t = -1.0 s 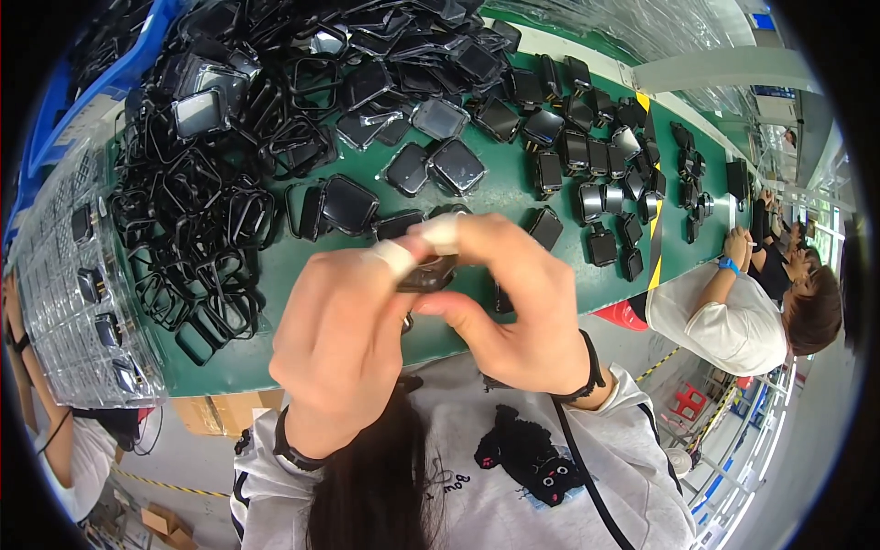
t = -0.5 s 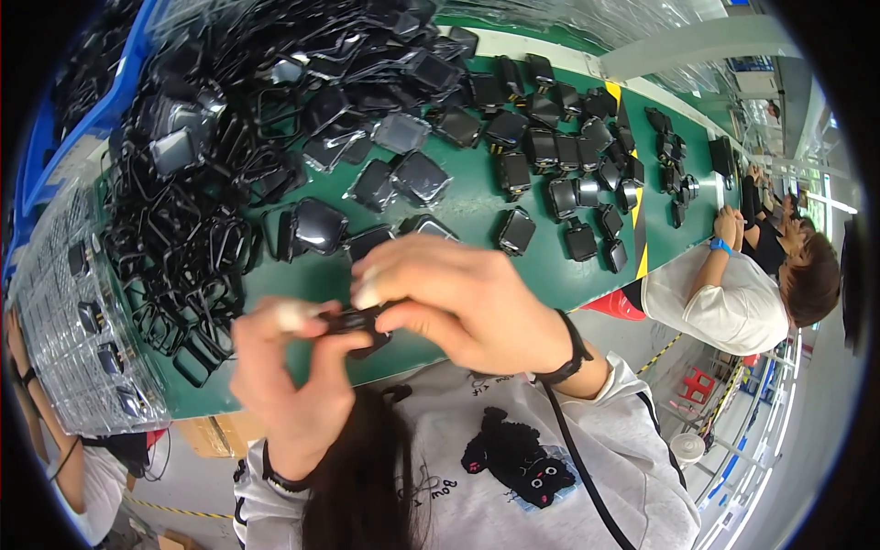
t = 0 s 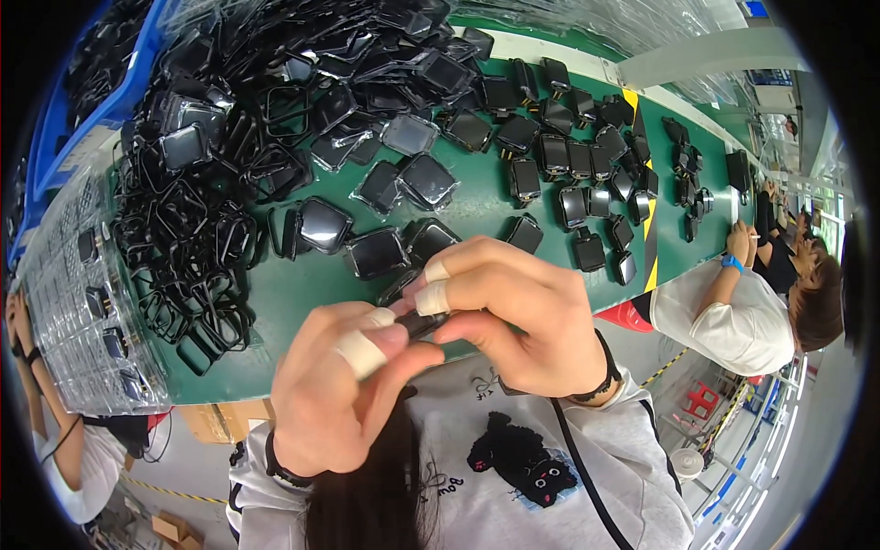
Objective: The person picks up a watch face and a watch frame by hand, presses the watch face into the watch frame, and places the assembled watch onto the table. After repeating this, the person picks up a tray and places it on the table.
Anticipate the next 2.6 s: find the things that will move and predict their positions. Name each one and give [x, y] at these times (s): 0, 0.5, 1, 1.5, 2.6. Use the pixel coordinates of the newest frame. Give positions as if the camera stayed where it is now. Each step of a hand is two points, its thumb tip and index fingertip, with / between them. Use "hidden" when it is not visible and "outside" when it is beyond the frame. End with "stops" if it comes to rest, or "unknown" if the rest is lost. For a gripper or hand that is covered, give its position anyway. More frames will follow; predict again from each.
black square watch with frame: [418, 324] [406, 326] [521, 130] hidden hidden
black square watch face: hidden hidden [302, 311] [284, 299] [342, 266]
left hand: [426, 349]/[384, 319] [415, 342]/[385, 340] [287, 313]/[270, 284] [259, 314]/[279, 232] [347, 294]/[333, 227]
right hand: [432, 343]/[418, 294] [429, 311]/[411, 299] [515, 155]/[524, 103] [325, 225]/[269, 190] [386, 268]/[368, 241]

